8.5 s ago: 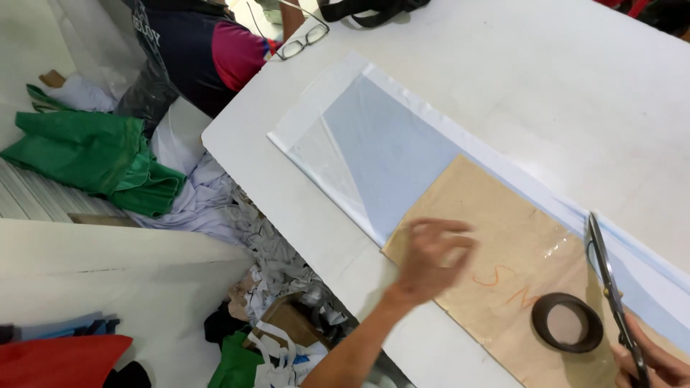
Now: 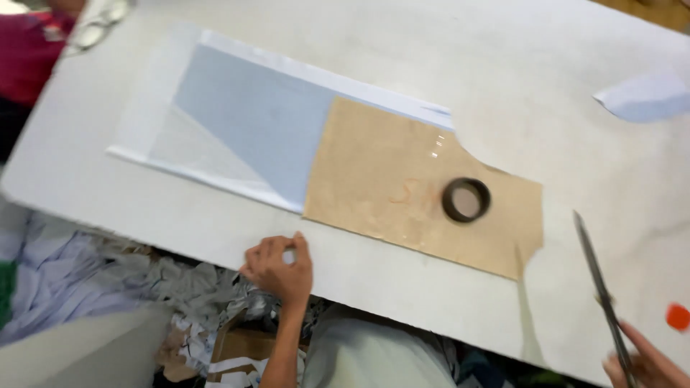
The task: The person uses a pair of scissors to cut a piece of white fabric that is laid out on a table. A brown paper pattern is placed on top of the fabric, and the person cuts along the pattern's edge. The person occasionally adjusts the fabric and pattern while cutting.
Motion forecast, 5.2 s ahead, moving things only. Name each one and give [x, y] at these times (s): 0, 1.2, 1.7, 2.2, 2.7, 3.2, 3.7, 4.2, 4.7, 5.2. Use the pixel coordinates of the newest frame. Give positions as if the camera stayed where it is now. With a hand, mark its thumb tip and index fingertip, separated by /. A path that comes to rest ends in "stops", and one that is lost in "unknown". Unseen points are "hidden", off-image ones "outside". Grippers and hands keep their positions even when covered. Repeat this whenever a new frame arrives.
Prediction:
black scissors: hidden [511, 154] [511, 149] [500, 145] [483, 136] [475, 133] [481, 137] [458, 133] [440, 127] [424, 121]

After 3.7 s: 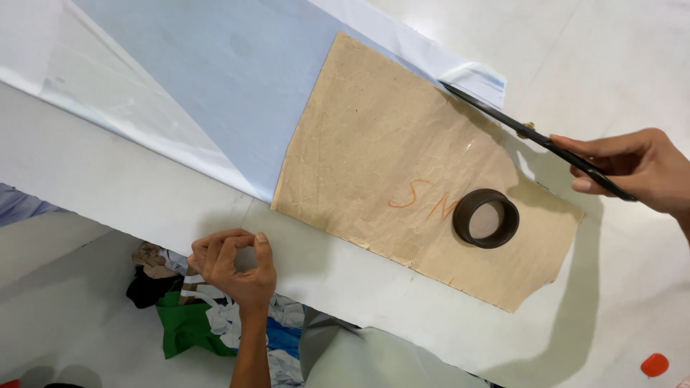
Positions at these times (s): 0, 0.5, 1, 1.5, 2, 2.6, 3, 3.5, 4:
black scissors: [533, 136] [504, 121] [483, 111] [463, 97] [446, 83] [425, 68] [416, 57] [388, 42] [368, 26]
left hand: [258, 236]/[258, 245] [257, 235]/[258, 244] [260, 233]/[259, 242] [257, 234]/[257, 243] [257, 234]/[258, 242] [253, 230]/[254, 240] stops
right hand: [573, 188]/[555, 142] [545, 173]/[529, 129] [521, 163]/[506, 117] [496, 150]/[482, 105] [481, 137]/[469, 91] [460, 122]/[446, 75] [451, 113]/[437, 67] [424, 90]/[413, 49] [405, 77]/[392, 35]

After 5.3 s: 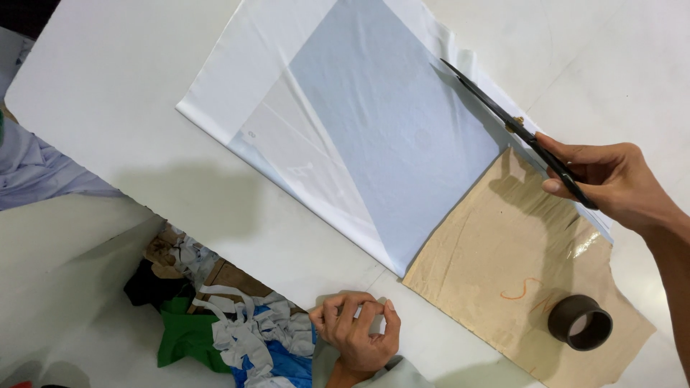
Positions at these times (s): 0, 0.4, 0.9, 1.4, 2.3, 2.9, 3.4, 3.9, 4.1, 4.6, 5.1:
black scissors: [517, 129] [513, 129] [500, 116] [512, 118] [494, 99] [472, 79] [460, 67] [452, 58] [450, 53] [443, 44] [423, 31]
right hand: [547, 189]/[538, 139] [542, 188]/[535, 140] [531, 175]/[525, 129] [543, 176]/[534, 130] [521, 157]/[513, 112] [501, 138]/[490, 93] [488, 125]/[478, 81] [480, 114]/[467, 69] [478, 112]/[466, 66] [471, 102]/[458, 57] [447, 82]/[435, 42]

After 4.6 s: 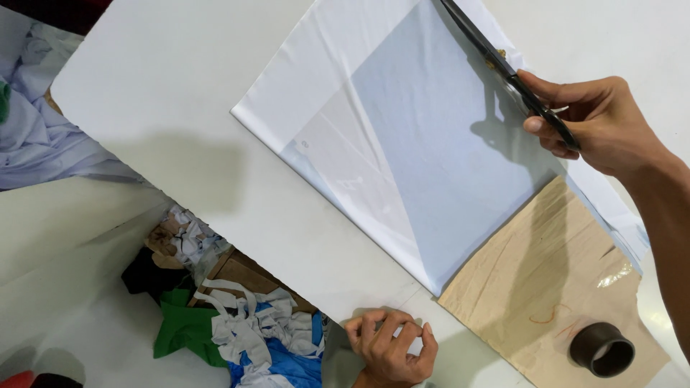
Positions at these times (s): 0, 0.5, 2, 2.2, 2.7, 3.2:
black scissors: [503, 67] [487, 52] outside outside [474, 14] outside
left hand: [424, 323]/[419, 337] [418, 325]/[413, 338] [413, 327]/[408, 341] [413, 327]/[408, 340] [416, 329]/[413, 346] [450, 317]/[440, 313]
right hand: [527, 128]/[516, 80] [509, 107]/[496, 64] [452, 44]/[439, 4] [452, 36]/[436, 2] [492, 76]/[491, 25] outside

